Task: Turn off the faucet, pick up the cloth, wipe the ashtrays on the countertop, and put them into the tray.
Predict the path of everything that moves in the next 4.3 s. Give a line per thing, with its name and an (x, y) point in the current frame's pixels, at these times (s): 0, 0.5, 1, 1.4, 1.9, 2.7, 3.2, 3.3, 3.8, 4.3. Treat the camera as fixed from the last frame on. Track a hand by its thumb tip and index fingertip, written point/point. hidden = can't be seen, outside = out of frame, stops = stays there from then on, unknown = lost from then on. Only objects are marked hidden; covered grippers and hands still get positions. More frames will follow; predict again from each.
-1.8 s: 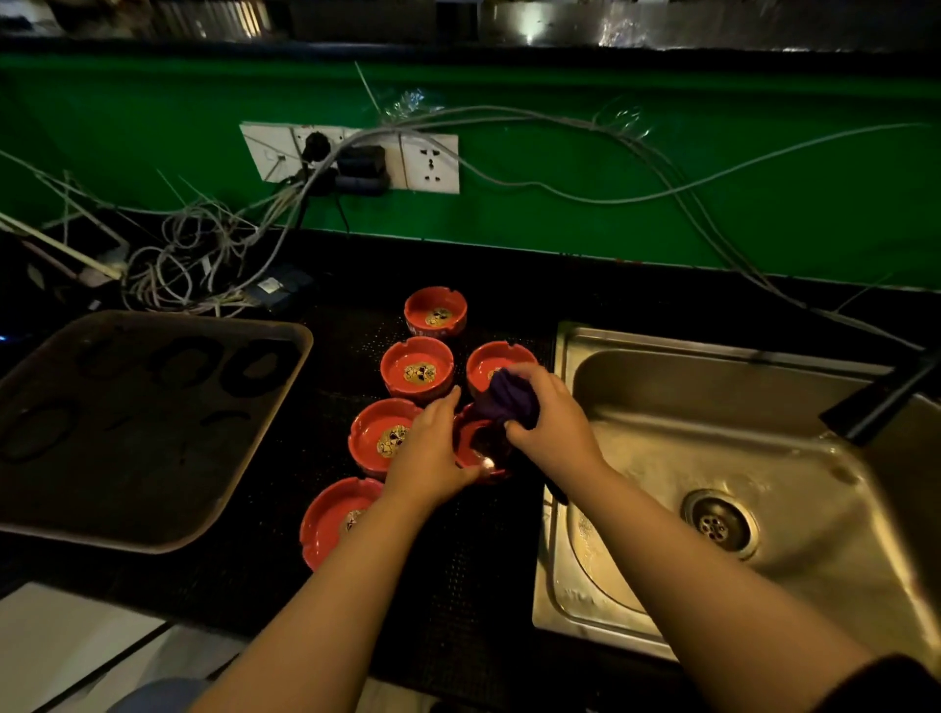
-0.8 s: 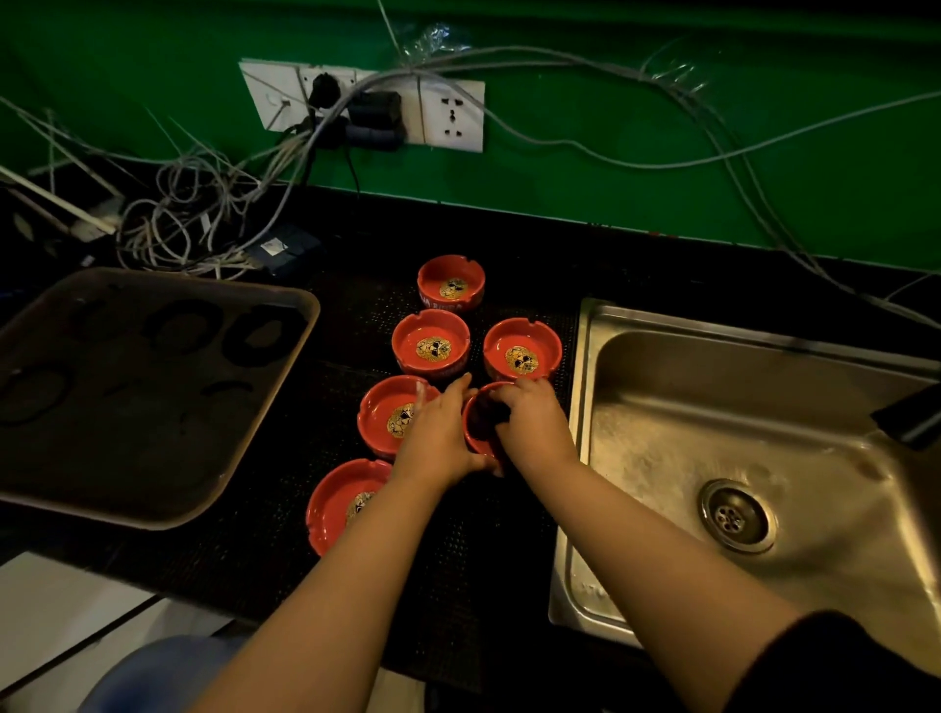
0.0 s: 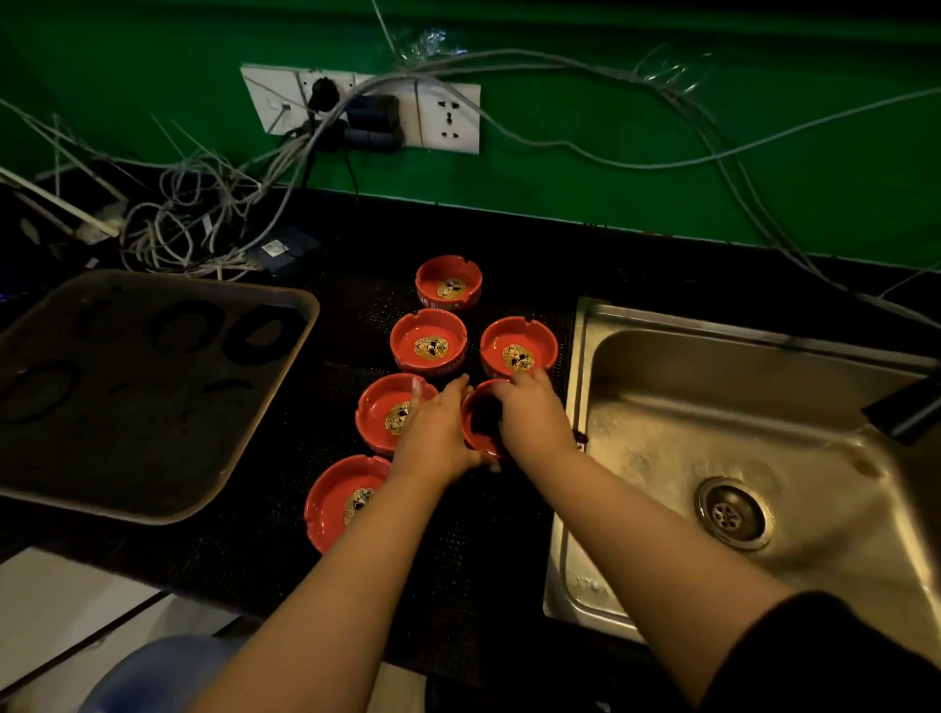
red ashtray: (493, 419) (497, 426) (502, 425) (503, 426) (500, 430) (506, 440) (511, 425) stops
purple cloth: (490, 415) (497, 435) (507, 445) (507, 442) (515, 431) (502, 404) (513, 439) (523, 450) (539, 452) (523, 455)
left hand: (503, 461)/(461, 367) (522, 469)/(463, 378) (521, 470)/(464, 381) (519, 470)/(465, 383) (498, 444)/(461, 425) (493, 439)/(475, 405) (487, 421)/(480, 393) (487, 422)/(478, 394) (490, 415)/(484, 389) (483, 412)/(483, 391)
right hand: (496, 420)/(487, 383) (510, 429)/(481, 405) (513, 444)/(496, 417) (517, 442)/(498, 409) (541, 434)/(511, 413) (520, 417)/(506, 374) (533, 437)/(489, 411) (535, 439)/(500, 430) (540, 439)/(508, 420) (544, 477)/(526, 432)

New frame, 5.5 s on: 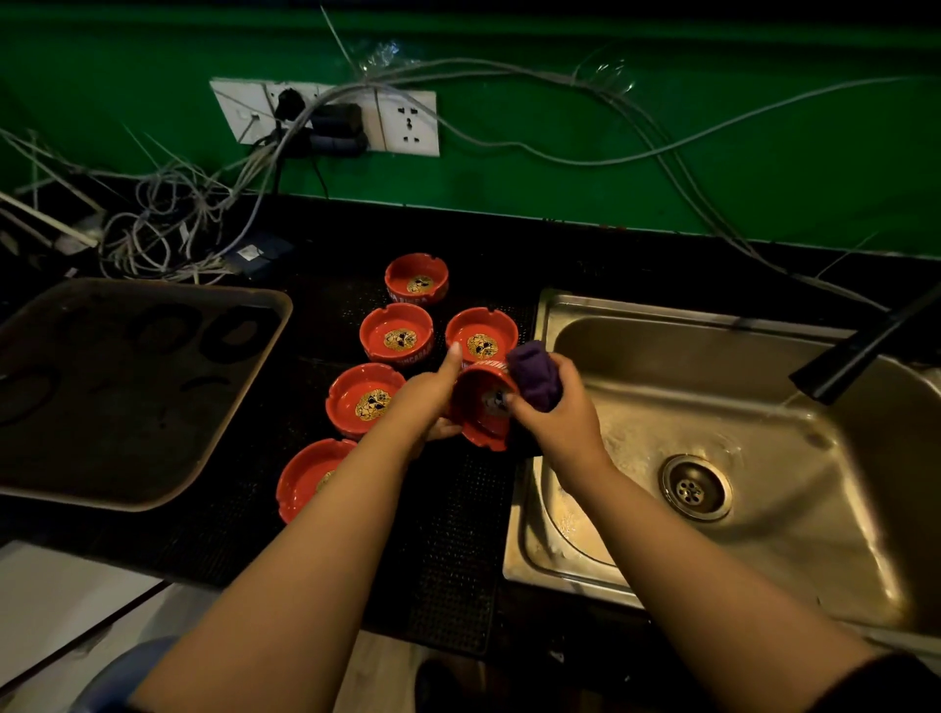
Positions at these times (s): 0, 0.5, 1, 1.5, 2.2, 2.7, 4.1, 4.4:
red ashtray: (485, 406) (475, 396) (469, 426) (459, 441) (454, 448) (466, 437) (481, 421) (471, 413)
purple cloth: (534, 376) (522, 382) (501, 395) (467, 427) (438, 429) (467, 394) (513, 391) (512, 390)
left hand: (462, 344)/(465, 383) (486, 375)/(452, 366) (491, 469)/(447, 386) (482, 485)/(438, 412) (478, 478)/(434, 417) (503, 477)/(431, 402) (475, 415)/(487, 415) (439, 387)/(458, 388)
right hand: (502, 396)/(526, 360) (503, 390)/(515, 356) (490, 406)/(501, 376) (480, 435)/(465, 397) (455, 436)/(422, 398) (476, 393)/(478, 365) (510, 373)/(492, 378) (511, 379)/(495, 382)

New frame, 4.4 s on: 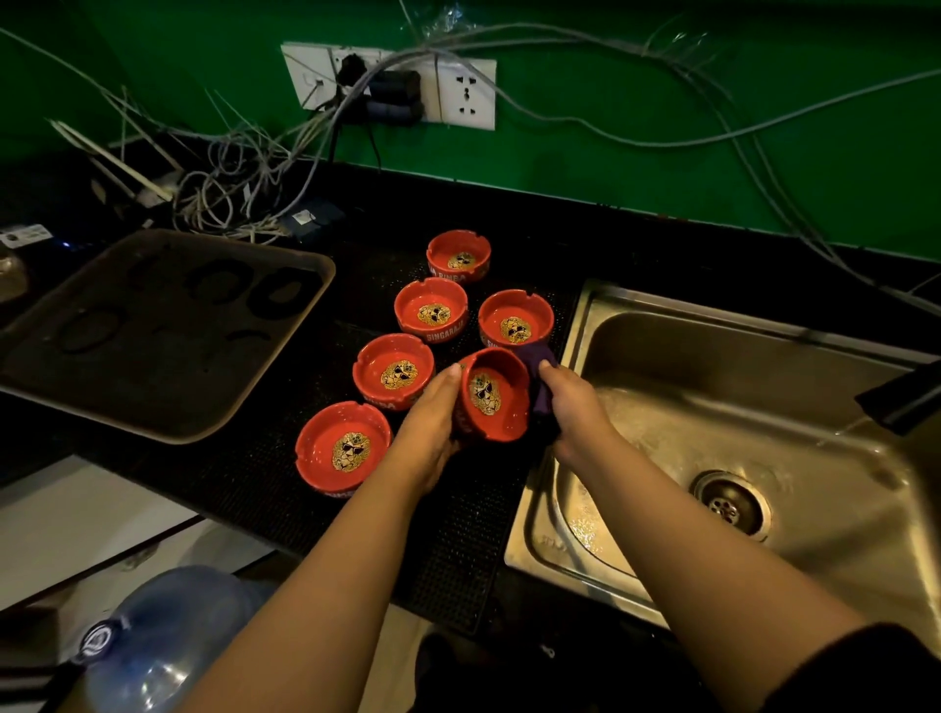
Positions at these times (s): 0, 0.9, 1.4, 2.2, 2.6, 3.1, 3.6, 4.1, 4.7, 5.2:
red ashtray: (493, 394) (494, 389) (496, 378) (465, 354) (341, 327) (248, 270) (255, 284) (233, 274) (251, 292) (251, 292)
purple cloth: (538, 376) (507, 396) (542, 349) (521, 324) (390, 289) (289, 240) (285, 252) (319, 272) (386, 378) (397, 388)
left hand: (461, 362)/(482, 367) (469, 357)/(481, 362) (467, 350)/(468, 346) (446, 358)/(434, 335) (314, 337)/(305, 317) (228, 274)/(220, 267) (230, 283)/(228, 273) (256, 306)/(265, 291) (396, 472)/(336, 387) (376, 446)/(340, 380)
right hand: (538, 364)/(522, 366) (521, 383)/(497, 374) (560, 359)/(547, 325) (505, 328)/(507, 319) (367, 294)/(382, 282) (265, 243)/(289, 231) (274, 263)/(288, 238) (317, 273)/(330, 257) (385, 386)/(380, 352) (397, 395)/(390, 359)

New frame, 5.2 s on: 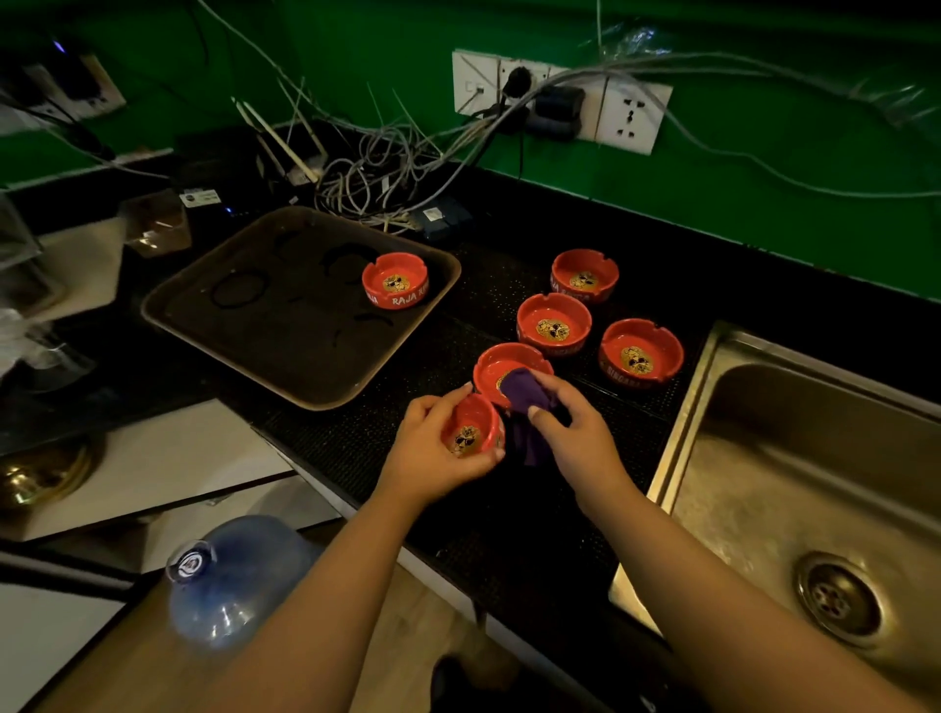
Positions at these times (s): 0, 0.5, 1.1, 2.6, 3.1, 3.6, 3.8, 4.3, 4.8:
red ashtray: (468, 431) (485, 411) (485, 372) (520, 443) (507, 466) (511, 470) (514, 469) stops
purple cloth: (528, 400) (512, 363) (498, 350) (551, 412) (519, 451) (511, 455) (525, 421) (547, 427) (552, 429)
left hand: (504, 454)/(470, 381) (504, 383)/(494, 352) (468, 324)/(517, 346) (528, 408)/(512, 405) (497, 442)/(495, 421) (539, 519)/(501, 421) (542, 524)/(498, 421) (530, 526)/(493, 415) (514, 536)/(496, 417)
right hand: (528, 407)/(526, 370) (524, 379)/(502, 348) (505, 394)/(498, 338) (564, 428)/(553, 388) (539, 472)/(519, 422) (534, 464)/(512, 425) (545, 427)/(534, 404) (564, 434)/(568, 414) (570, 436)/(574, 402)

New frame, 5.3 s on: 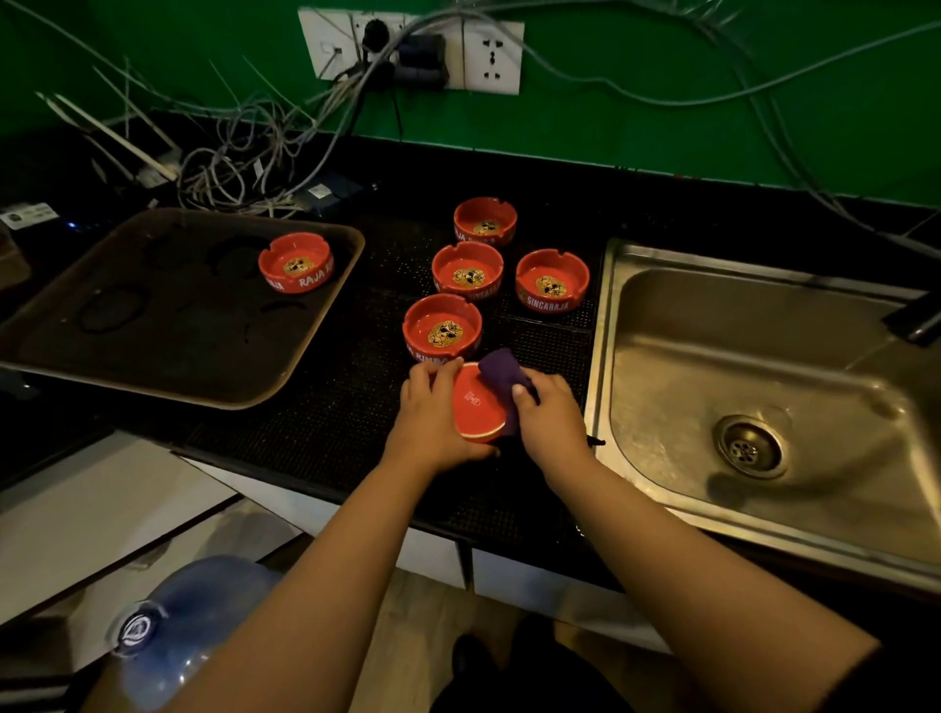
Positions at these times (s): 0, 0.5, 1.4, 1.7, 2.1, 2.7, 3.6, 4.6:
red ashtray: (478, 401) (485, 381) (476, 401) (460, 400) (459, 404) (461, 405) (463, 403) (471, 401)
purple cloth: (504, 378) (498, 339) (473, 384) (460, 390) (457, 417) (467, 409) (465, 416) (475, 420)
left hand: (496, 448)/(455, 356) (507, 364)/(494, 347) (434, 363)/(448, 358) (486, 415)/(463, 376) (478, 457)/(443, 369) (480, 457)/(442, 369) (483, 453)/(444, 370) (478, 445)/(486, 413)
right hand: (516, 385)/(516, 369) (517, 347)/(501, 318) (487, 388)/(477, 368) (477, 413)/(462, 362) (464, 419)/(433, 405) (477, 394)/(450, 404) (476, 420)/(452, 400) (526, 411)/(507, 374)

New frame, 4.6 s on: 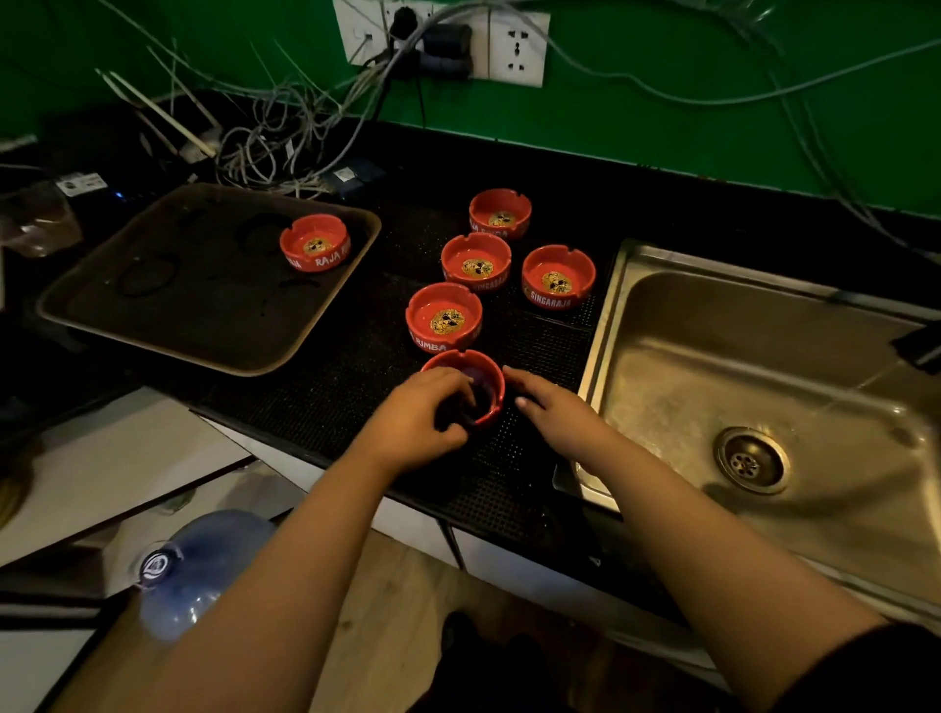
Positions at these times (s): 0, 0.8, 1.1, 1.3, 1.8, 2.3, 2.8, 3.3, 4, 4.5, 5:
red ashtray: (463, 388) (465, 391) (465, 391) (463, 391) (454, 390) (453, 391) (454, 393) (460, 389) (467, 388) (485, 390) (481, 355)
purple cloth: (460, 406) (472, 394) (465, 402) (457, 397) (446, 411) (444, 411) (449, 397) (446, 401) (498, 373) (504, 344) (519, 361)
left hand: (460, 430)/(472, 400) (446, 400)/(478, 373) (456, 415)/(485, 390) (459, 419)/(453, 347) (463, 438)/(393, 360) (462, 437)/(398, 368) (462, 435)/(409, 365) (460, 432)/(418, 367) (478, 430)/(436, 343) (509, 428)/(470, 368) (519, 373)/(472, 357)
right hand: (514, 402)/(501, 365) (492, 409)/(497, 358) (492, 410)/(497, 360) (497, 399)/(502, 344) (469, 413)/(441, 391) (469, 414)/(435, 388) (455, 413)/(434, 358) (448, 412)/(429, 384) (498, 416)/(500, 364) (525, 359)/(504, 341) (509, 372)/(480, 372)

